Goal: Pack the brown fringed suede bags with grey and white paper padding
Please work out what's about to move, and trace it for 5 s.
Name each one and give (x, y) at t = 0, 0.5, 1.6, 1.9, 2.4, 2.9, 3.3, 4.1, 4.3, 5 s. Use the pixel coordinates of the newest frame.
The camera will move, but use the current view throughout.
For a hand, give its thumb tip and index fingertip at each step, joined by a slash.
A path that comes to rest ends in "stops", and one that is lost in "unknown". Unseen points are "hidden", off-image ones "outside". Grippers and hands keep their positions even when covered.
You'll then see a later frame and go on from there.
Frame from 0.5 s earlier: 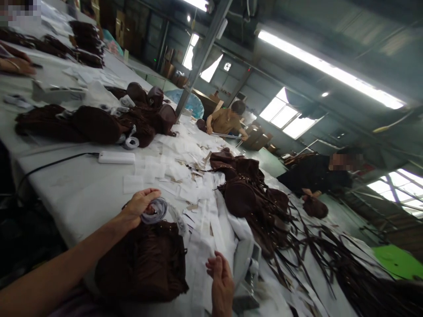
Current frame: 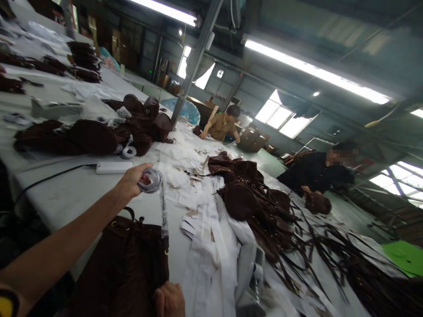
brown fringed suede bag: (126, 271) (126, 267) (136, 252) (138, 259) (142, 256) (144, 265) (144, 266) (141, 275) (134, 290) (133, 280)
coiled strap in grey wrapping: (149, 180) (142, 179) (169, 217) (164, 232) (171, 229) (167, 248) (166, 237) (169, 248) (160, 250) (159, 253)
left hand: (154, 166)/(146, 169) (150, 163)/(150, 164) (171, 188)/(172, 194) (177, 214)/(178, 218) (175, 205)/(179, 216) (168, 235)/(161, 244) (168, 220)/(160, 234) (170, 230)/(163, 246) (160, 234)/(154, 250) (158, 240)/(151, 255)
right hand: (161, 289)/(155, 302) (180, 272)/(175, 269) (173, 218)/(172, 216) (174, 228)/(173, 221) (180, 230)/(176, 232) (176, 241)/(177, 236) (183, 237)/(193, 222) unknown

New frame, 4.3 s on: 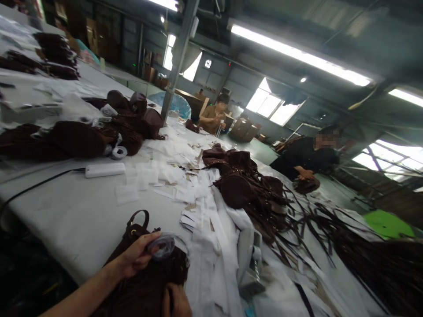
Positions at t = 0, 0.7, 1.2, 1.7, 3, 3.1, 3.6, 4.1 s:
brown fringed suede bag: (140, 286) (143, 282) (137, 310) (141, 295) (139, 253) (140, 248) hidden hidden
coiled strap in grey wrapping: (161, 246) (161, 248) (164, 262) hidden (176, 257) (179, 251) hidden hidden
small cardboard strip: hidden hidden hidden hidden (185, 215) (181, 208) (165, 183) (201, 176)
left hand: (160, 231)/(156, 247) (158, 237)/(153, 252) (163, 253)/(158, 265) unknown
right hand: (169, 291)/(164, 286) (174, 280)/(168, 283) (186, 276)/(178, 280) (161, 253)/(163, 260) (188, 209)/(185, 213) (183, 204)/(181, 205) (168, 188)/(164, 190) (199, 175)/(201, 177)

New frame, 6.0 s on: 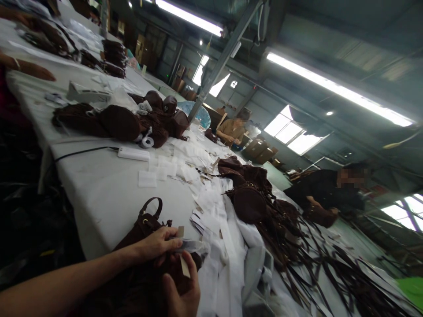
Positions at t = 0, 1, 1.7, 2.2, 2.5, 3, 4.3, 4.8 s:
coiled strap in grey wrapping: (188, 246) (187, 248) (180, 244) (180, 252) (178, 254) (182, 239) (184, 244) (184, 248)
small cardboard strip: (183, 253) (187, 246) (184, 241) (181, 252) (179, 255) hidden (179, 242) (176, 246)
left hand: (184, 242)/(182, 247) (186, 259)/(184, 259) (182, 251)/(184, 255) (183, 236)/(180, 250) (184, 239)/(178, 250) (184, 236)/(177, 248) (179, 237)/(178, 239) (178, 246)/(175, 249)

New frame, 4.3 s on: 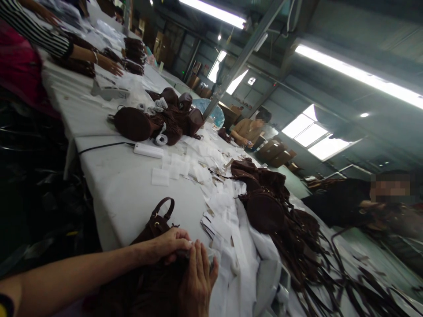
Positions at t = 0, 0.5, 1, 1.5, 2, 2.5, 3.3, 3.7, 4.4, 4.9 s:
brown fringed suede bag: (145, 280) (149, 288) (162, 284) (164, 283) (165, 278) (164, 280) (147, 288) (145, 286) (146, 288) (149, 282)
small cardboard strip: (190, 249) (186, 253) (184, 255) (185, 254) (185, 255) (186, 254) (190, 258) stops
left hand: (190, 244)/(189, 246) (189, 254)/(185, 255) (186, 253)/(182, 255) (187, 253)/(183, 255) (188, 253)/(183, 255) (188, 253)/(183, 254) (189, 261)/(188, 261) (185, 263)/(189, 262) (182, 265)/(193, 258) (183, 262)/(193, 259)
right hand: (192, 270)/(194, 247) (188, 281)/(195, 255) outside outside outside unknown

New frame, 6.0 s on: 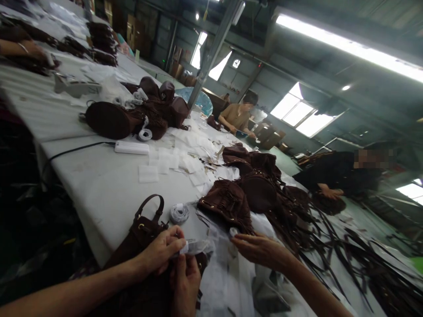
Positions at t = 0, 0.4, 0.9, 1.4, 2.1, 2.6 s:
coiled strap in grey wrapping: (190, 247) (186, 249) (184, 236) (178, 227) (178, 235) (182, 232)
small cardboard strip: (184, 247) (180, 248) (177, 233) (170, 219) (165, 227) (175, 229)
left hand: (185, 239)/(183, 242) (183, 232)/(179, 243) (179, 216)/(176, 234) (176, 220)/(175, 217) (161, 241)/(172, 227) (164, 243)/(173, 231)
right hand: (182, 253)/(176, 251) (178, 255)/(173, 256) (200, 263)/(208, 259) (188, 253)/(201, 247) (186, 261)/(198, 255) (191, 256)/(200, 250)

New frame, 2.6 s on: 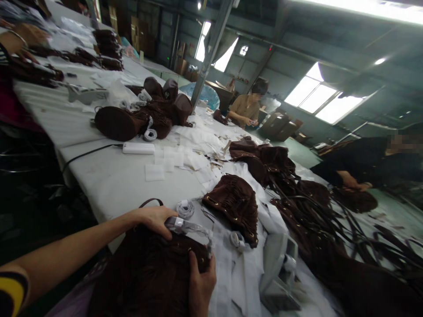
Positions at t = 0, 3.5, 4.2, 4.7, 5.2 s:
brown fringed suede bag: (149, 275) (184, 221) (181, 237) (178, 252) (173, 248)
coiled strap in grey wrapping: (185, 228) (217, 195) (213, 202) (210, 208) (207, 207)
white square padding sheet: (154, 172) (158, 167) (181, 254) (184, 224) (186, 254)
left hand: (168, 238)/(177, 227) (162, 167)/(160, 163) (182, 248)/(180, 248) (183, 214)/(189, 220) (186, 234)/(195, 242)
right hand: (195, 251)/(205, 245) (199, 212)/(193, 218) unknown

